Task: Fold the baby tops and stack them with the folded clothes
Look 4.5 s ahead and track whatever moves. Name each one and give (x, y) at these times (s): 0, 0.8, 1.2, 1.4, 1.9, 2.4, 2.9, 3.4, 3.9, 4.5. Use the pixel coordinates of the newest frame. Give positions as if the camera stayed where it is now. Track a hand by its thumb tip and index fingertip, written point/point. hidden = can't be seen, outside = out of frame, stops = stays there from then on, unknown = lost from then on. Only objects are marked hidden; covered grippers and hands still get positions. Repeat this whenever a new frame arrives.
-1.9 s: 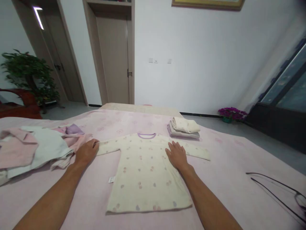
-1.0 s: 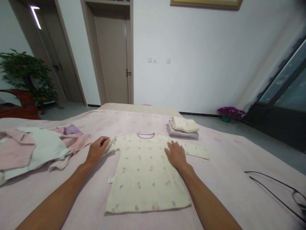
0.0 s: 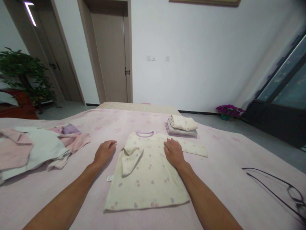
cream patterned baby top with purple collar: (146, 169) (145, 173) (147, 167) (148, 167) (152, 167) (151, 174) (152, 155) (151, 158) (152, 159) (151, 163)
left hand: (115, 144)/(117, 142) (122, 148)/(124, 147) (124, 147)/(127, 149) (130, 155)/(134, 154) (144, 174)/(146, 160) (129, 151)/(133, 147) (138, 140)/(139, 136) stops
right hand: (166, 147)/(164, 143) (138, 161)/(136, 161) (159, 129)/(158, 127) (163, 130)/(163, 128) (165, 128)/(165, 125) (136, 174)/(130, 170) (136, 184)/(128, 174) (143, 175)/(136, 178) (142, 185)/(136, 183) (144, 193)/(138, 194)

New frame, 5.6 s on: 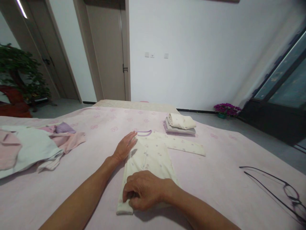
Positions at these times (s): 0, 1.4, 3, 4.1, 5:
cream patterned baby top with purple collar: (148, 165) (152, 171) (143, 169) (143, 161) (143, 160)
left hand: (136, 140)/(137, 134) (143, 141)/(147, 137) (125, 135)/(127, 131) (154, 183)/(160, 180) (151, 187)/(156, 184)
right hand: (132, 206)/(125, 204) (157, 138)/(155, 131) (159, 172)/(150, 166) (158, 141)/(156, 143) (152, 139)/(151, 138)

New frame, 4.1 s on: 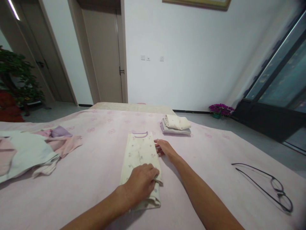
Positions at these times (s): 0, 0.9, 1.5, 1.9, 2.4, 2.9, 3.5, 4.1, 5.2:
cream patterned baby top with purple collar: (141, 161) (141, 161) (140, 162) (139, 168) (136, 170) (138, 171) (139, 170) (140, 168) (139, 171)
left hand: (152, 182)/(157, 179) (149, 186)/(153, 183) (162, 204)/(163, 177) outside/(167, 204) (120, 181)/(127, 180) (118, 189)/(126, 186) (140, 205)/(143, 202) (139, 200)/(140, 203) (113, 184)/(123, 179)
right hand: (155, 141)/(153, 143) (149, 139)/(148, 139) (145, 144)/(146, 135) (146, 142)/(148, 134) (139, 181)/(136, 165) (148, 207)/(151, 205) (162, 197)/(156, 195) (166, 207)/(158, 200) (163, 186)/(154, 182)

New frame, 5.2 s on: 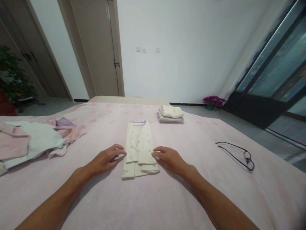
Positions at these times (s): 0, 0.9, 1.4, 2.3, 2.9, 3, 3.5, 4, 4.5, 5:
cream patterned baby top with purple collar: (140, 149) (140, 150) (138, 145) (139, 142) (139, 144) (138, 145) (138, 140) (137, 140) (140, 140) (135, 140)
left hand: (120, 159)/(127, 155) (127, 157)/(132, 156) (128, 145)/(129, 147) (126, 156)/(132, 145) (126, 152)/(128, 147) (127, 157)/(131, 148) (126, 142)/(125, 138) (128, 146)/(129, 135) (129, 150)/(136, 141) (131, 146)/(135, 140)
right hand: (159, 159)/(152, 156) (152, 157)/(147, 154) unknown

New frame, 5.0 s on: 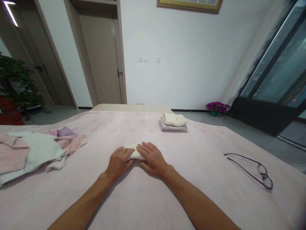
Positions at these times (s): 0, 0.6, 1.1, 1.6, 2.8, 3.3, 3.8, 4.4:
cream patterned baby top with purple collar: (135, 152) (142, 145) (143, 156) (178, 100) (172, 116) (175, 117) stops
white baby top with pink sleeves: (33, 152) (33, 152) (33, 152) (33, 152) (33, 152) (33, 152) (33, 152) (27, 150)
left hand: (131, 159)/(136, 152) (132, 147)/(131, 141) (137, 152)/(137, 148) (132, 155)/(134, 150) (132, 155)/(136, 155) (131, 156)/(135, 155) (113, 146)/(115, 140) (56, 151)/(45, 149)
right hand: (141, 163)/(137, 148) (146, 143)/(145, 141) (145, 148)/(142, 146) (179, 104)/(181, 100) (175, 125)/(172, 115) (150, 149)/(151, 141) (150, 150)/(150, 143) (151, 150)/(150, 144)

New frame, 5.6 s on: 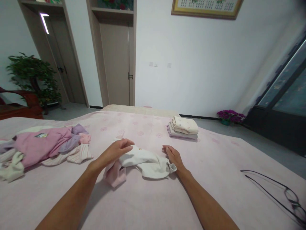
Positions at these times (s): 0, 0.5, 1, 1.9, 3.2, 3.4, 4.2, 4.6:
white baby top with pink sleeves: (136, 159) (134, 158) (135, 176) (147, 168) (150, 160) (144, 161) (146, 170) (149, 171)
left hand: (132, 148)/(134, 147) (112, 149)/(112, 146) (121, 141)/(121, 139) (116, 144)/(118, 135) unknown
right hand: (166, 147)/(162, 146) (159, 159)/(155, 155) (153, 171)/(146, 168) (175, 137)/(175, 139) (223, 111)/(217, 115) (200, 111)/(199, 118) (174, 144)/(179, 149) (187, 149)/(189, 149)

